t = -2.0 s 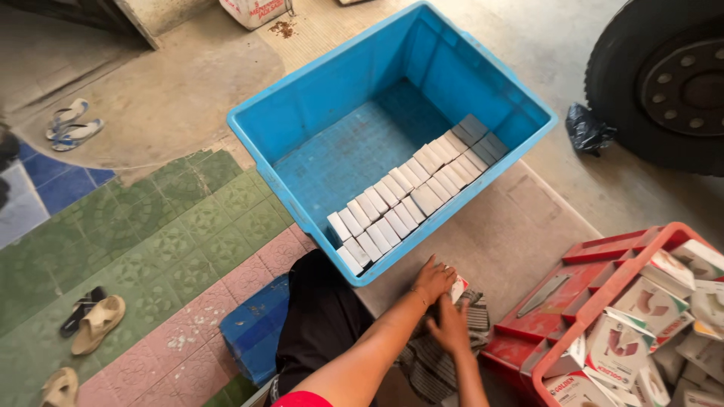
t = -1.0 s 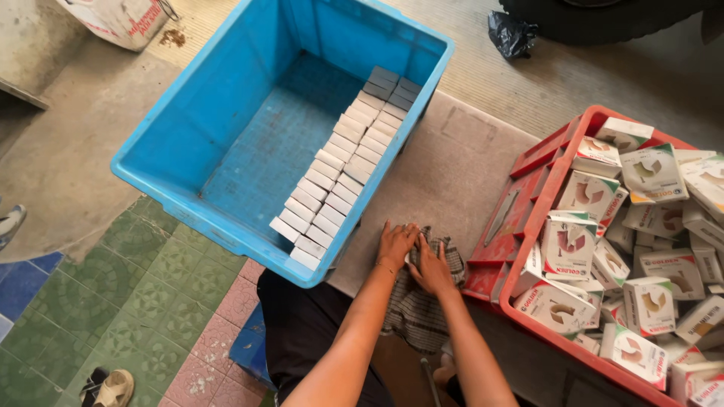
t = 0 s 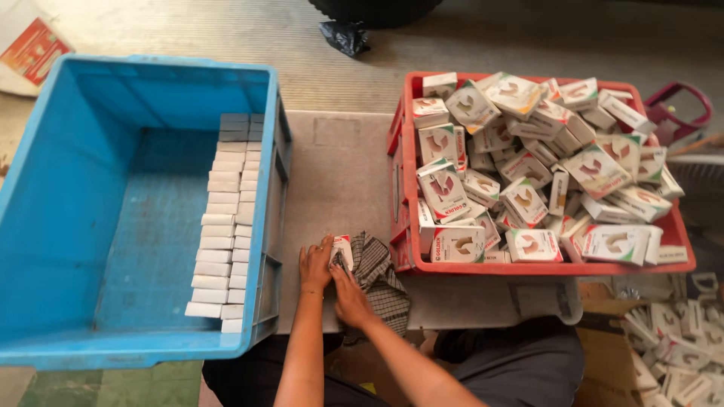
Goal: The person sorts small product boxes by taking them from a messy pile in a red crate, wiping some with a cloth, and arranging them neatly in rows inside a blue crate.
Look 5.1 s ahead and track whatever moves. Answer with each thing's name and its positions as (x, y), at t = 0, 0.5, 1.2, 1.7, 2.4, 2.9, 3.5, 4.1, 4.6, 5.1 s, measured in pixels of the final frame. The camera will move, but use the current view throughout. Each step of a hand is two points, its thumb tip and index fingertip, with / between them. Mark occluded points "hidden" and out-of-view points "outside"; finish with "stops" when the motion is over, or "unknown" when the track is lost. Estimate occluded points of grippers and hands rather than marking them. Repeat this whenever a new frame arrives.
checkered cloth: (376, 285) (371, 289) (366, 280) (358, 290) (366, 287) (360, 294) stops
right hand: (339, 302)/(329, 272) (336, 303)/(329, 265) (341, 293)/(323, 260) (336, 286)/(327, 250) (327, 302)/(325, 260) (342, 299)/(329, 263) (336, 297)/(327, 256) (326, 289)/(335, 248) (331, 298)/(325, 256) (335, 298)/(331, 258)

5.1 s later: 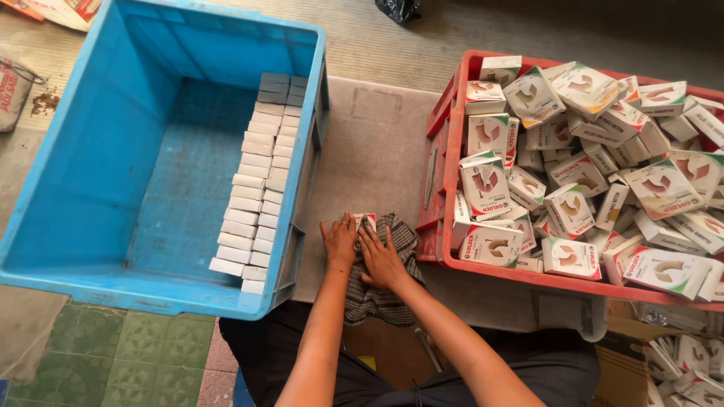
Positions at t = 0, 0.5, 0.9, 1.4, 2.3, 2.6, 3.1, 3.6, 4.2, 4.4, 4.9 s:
small white and red product box: (363, 225) (362, 229) (365, 226) (373, 236) (357, 242) (358, 245) (360, 248) (360, 242) (353, 235) (351, 238) (368, 238)
left hand: (353, 239)/(352, 216) (356, 237)/(352, 215) (351, 241)/(351, 215) (370, 247)/(377, 212) (362, 268)/(352, 226) (359, 264)/(352, 224) (361, 265)/(353, 225) (359, 268)/(355, 224) (355, 261)/(342, 220) (347, 267)/(336, 223) (353, 273)/(356, 230)
right hand: (358, 273)/(360, 234) (373, 273)/(368, 232) (360, 271)/(355, 239) (395, 269)/(385, 248) (373, 290)/(362, 259) (369, 262)/(356, 236) (368, 257)/(355, 239) (379, 287)/(363, 262) (368, 268)/(358, 241) (367, 274)/(361, 249) (358, 268)/(354, 245)

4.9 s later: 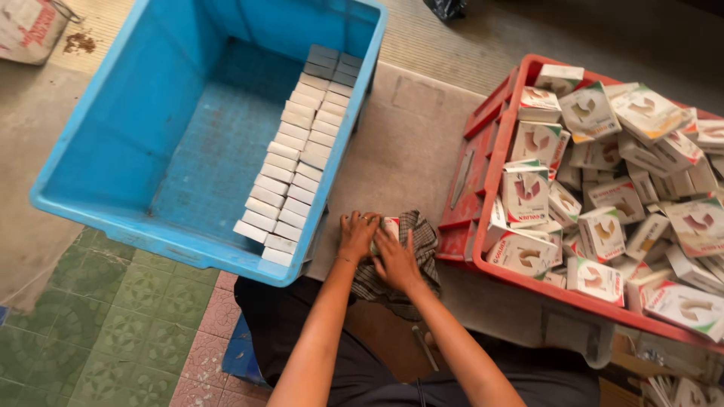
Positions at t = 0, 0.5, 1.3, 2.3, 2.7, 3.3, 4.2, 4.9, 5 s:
checkered cloth: (398, 263) (398, 271) (401, 278) (392, 277) (402, 270) stops
left hand: (369, 261)/(379, 219) (371, 261)/(376, 218) (373, 263)/(374, 215) (372, 246)/(372, 212) (369, 243)/(373, 213) (374, 262)/(376, 214) (387, 251)/(359, 227) (378, 244)/(364, 221) (380, 244)/(364, 221)
right hand: (377, 257)/(376, 234) (372, 259)/(380, 227) (380, 220)/(392, 220) (394, 261)/(393, 247) (372, 248)/(371, 233) (386, 249)/(385, 223) (382, 260)/(394, 229) (385, 252)/(378, 232) (386, 248)/(381, 227)

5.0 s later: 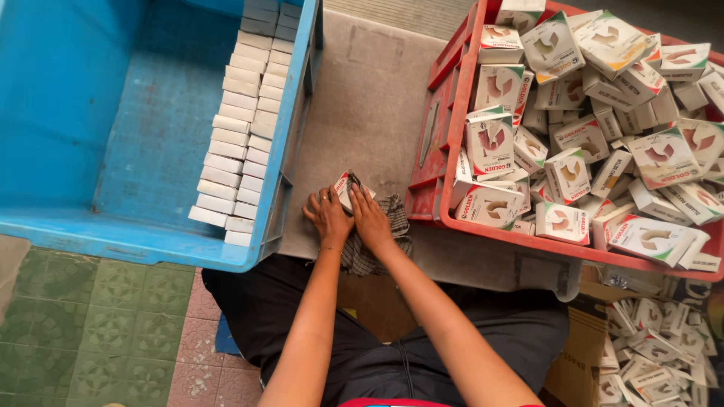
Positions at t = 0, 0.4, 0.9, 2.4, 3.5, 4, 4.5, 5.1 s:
small white and red product box: (352, 191) (354, 187) (355, 182) (352, 165) (197, 218) (198, 231) (198, 231) (209, 234)
checkered cloth: (376, 237) (373, 236) (368, 238) (376, 220) (382, 203) stops
left hand: (352, 210)/(332, 188) (355, 200)/(337, 174) (365, 204)/(349, 163) (353, 171)/(337, 168) (182, 180)/(179, 222) (185, 200)/(183, 220) (201, 208)/(187, 216) (192, 160)/(193, 170)
right hand: (358, 213)/(350, 193) (380, 233)/(371, 200) (373, 211)/(360, 176) (372, 166)/(377, 158) (203, 207)/(221, 222) (225, 151)/(212, 107) (249, 140)/(253, 110) (253, 142)/(256, 97)

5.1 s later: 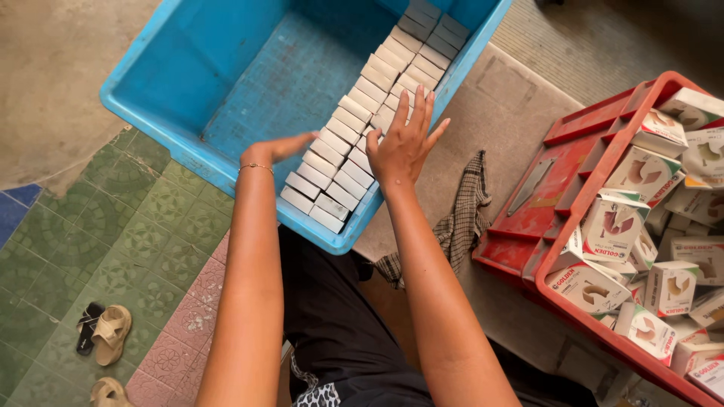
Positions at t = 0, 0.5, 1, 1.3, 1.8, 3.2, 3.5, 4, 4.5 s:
small white and red product box: hidden hidden hidden hidden hidden (695, 297) (704, 308) outside (463, 193)
left hand: (318, 130)/(305, 137) (324, 123)/(316, 133) (340, 127)/(329, 114) (370, 144)/(344, 124) (362, 159)/(362, 133) (675, 304)/(678, 251) (705, 317)/(666, 259) (656, 252)/(649, 237) (453, 212)/(429, 197)
right hand: (380, 134)/(404, 95) (385, 141)/(404, 107) (387, 135)/(410, 101) (398, 135)/(409, 112) (507, 279)/(513, 258) (686, 326)/(716, 318) (700, 336)/outside (722, 346)/outside (463, 232)/(472, 210)

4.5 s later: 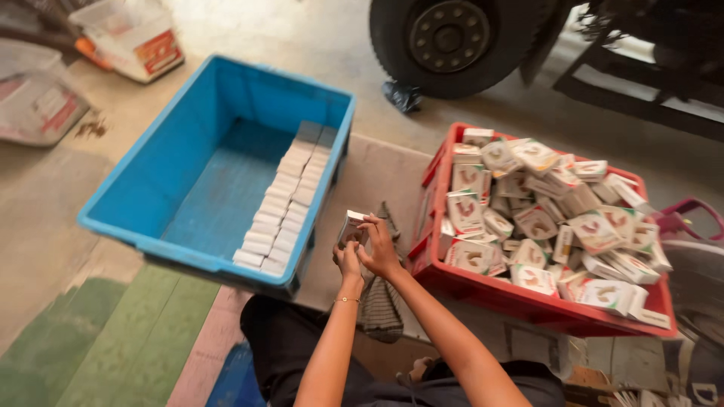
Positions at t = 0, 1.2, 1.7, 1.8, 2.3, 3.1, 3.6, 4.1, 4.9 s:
checkered cloth: (380, 288) (369, 296) (367, 289) (365, 288) (367, 291) stops
small white and red product box: (355, 225) (352, 257) (349, 258) (348, 263) (355, 261) stops
left hand: (356, 243)/(341, 242) (345, 275)/(349, 238) (347, 277)/(345, 245) (346, 280)/(345, 250) (347, 280)/(347, 249) (347, 280)/(345, 244) (342, 279)/(340, 240) (341, 269)/(342, 245) (341, 260)/(342, 246)
right hand: (361, 248)/(359, 230) (370, 238)/(385, 232) (353, 276)/(356, 248) (349, 287)/(353, 254) (352, 291)/(352, 260) (357, 277)/(353, 257) (348, 300)/(345, 263) (350, 295)/(342, 263) (342, 293)/(343, 259)

